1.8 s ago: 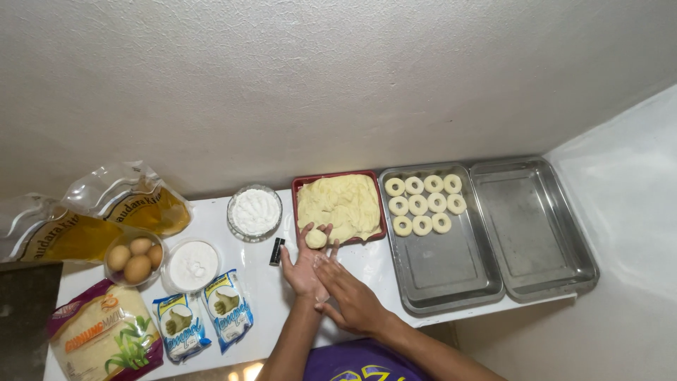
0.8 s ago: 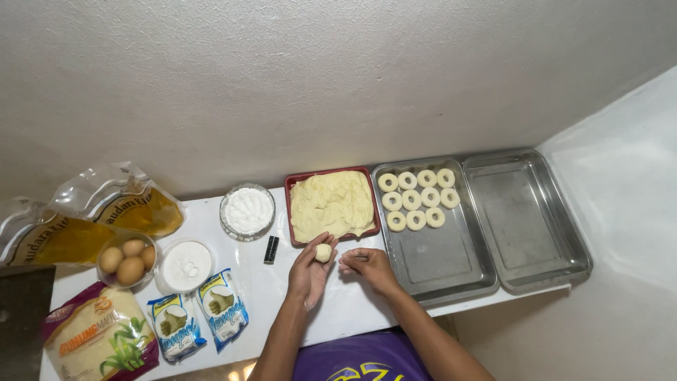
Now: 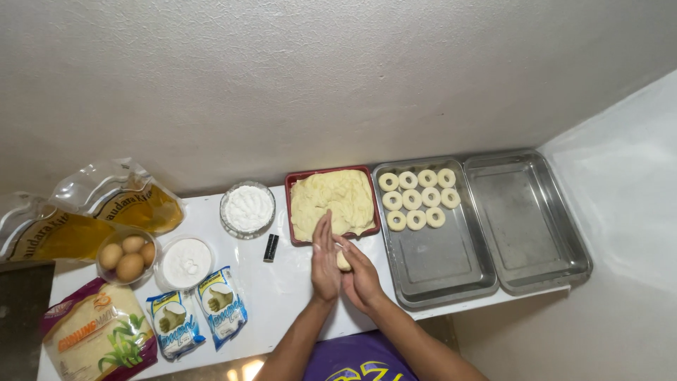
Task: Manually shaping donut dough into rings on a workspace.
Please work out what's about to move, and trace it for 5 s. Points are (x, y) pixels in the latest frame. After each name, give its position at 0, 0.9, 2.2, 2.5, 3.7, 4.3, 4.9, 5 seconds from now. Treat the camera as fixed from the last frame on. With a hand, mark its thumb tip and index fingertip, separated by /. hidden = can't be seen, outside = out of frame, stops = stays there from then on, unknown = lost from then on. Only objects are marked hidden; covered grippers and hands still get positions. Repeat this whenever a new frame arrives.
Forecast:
small pale dough ball: (344, 260) (335, 279) hidden hidden hidden hidden hidden hidden
left hand: (317, 243)/(323, 215) (320, 228)/(345, 218) (332, 249)/(348, 242) (318, 246)/(342, 234) (331, 255)/(350, 241) (329, 254)/(349, 241) (331, 254)/(349, 241) (333, 258)/(352, 249)
right hand: (347, 247)/(333, 236) (321, 269)/(316, 251) (327, 242)/(333, 215) (301, 289)/(315, 248) (310, 274)/(322, 240) (309, 272)/(326, 236) (313, 263)/(328, 228) (328, 242)/(341, 213)

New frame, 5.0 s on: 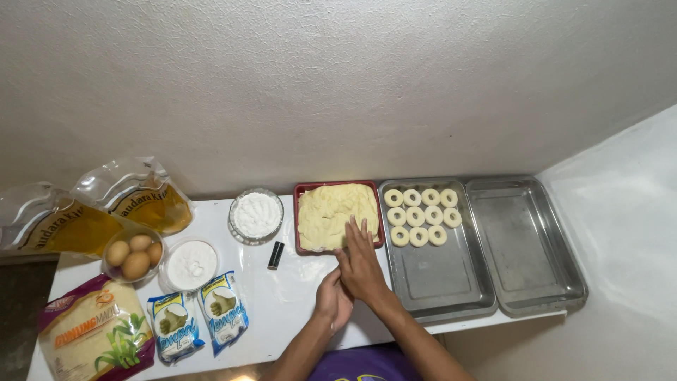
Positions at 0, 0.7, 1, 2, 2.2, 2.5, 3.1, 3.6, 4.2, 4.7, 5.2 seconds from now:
small pale dough ball: hidden hidden hidden (354, 274) (356, 274) (360, 274) (362, 271) (348, 289) (342, 292) (350, 284) (359, 276)
left hand: (338, 266)/(355, 258) (334, 258)/(350, 250) (326, 257)/(346, 244) (335, 259)/(352, 250) (320, 261)/(348, 246) (323, 258)/(365, 251) (329, 257)/(365, 251) (325, 258)/(360, 253) (321, 257)/(346, 246) (319, 255)/(349, 240) (323, 258)/(366, 251)
right hand: (335, 249)/(348, 222) (329, 259)/(356, 226) (307, 307)/(328, 258) (335, 272)/(356, 228) (317, 319)/(325, 259) (353, 249)/(368, 214) (356, 256)/(368, 223) (341, 302)/(340, 249) (347, 308)/(330, 256) (332, 332)/(321, 270) (348, 273)/(351, 228)

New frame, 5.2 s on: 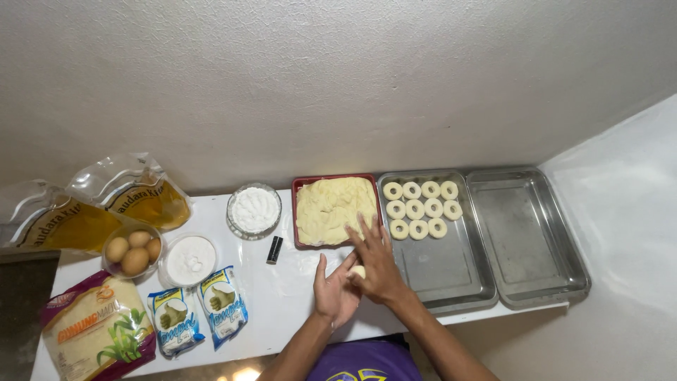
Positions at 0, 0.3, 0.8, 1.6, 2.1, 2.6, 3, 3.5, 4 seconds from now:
small pale dough ball: (358, 272) (358, 274) (358, 276) (349, 279) (363, 264) (356, 270) (350, 274) (369, 262) hidden
left hand: (321, 254)/(365, 247) (315, 253)/(355, 239) (327, 254)/(366, 244) (325, 249)/(352, 243) (339, 256)/(368, 244) (340, 253)/(363, 242) (330, 252)/(358, 246) (339, 257)/(369, 253) (326, 252)/(357, 243)
right hand: (346, 270)/(349, 224) (318, 345)/(307, 285) (355, 250)/(365, 217) (329, 290)/(335, 243) (348, 251)/(361, 213) (319, 298)/(332, 246) (334, 288)/(350, 242) (363, 237)/(381, 208) (324, 303)/(331, 251)

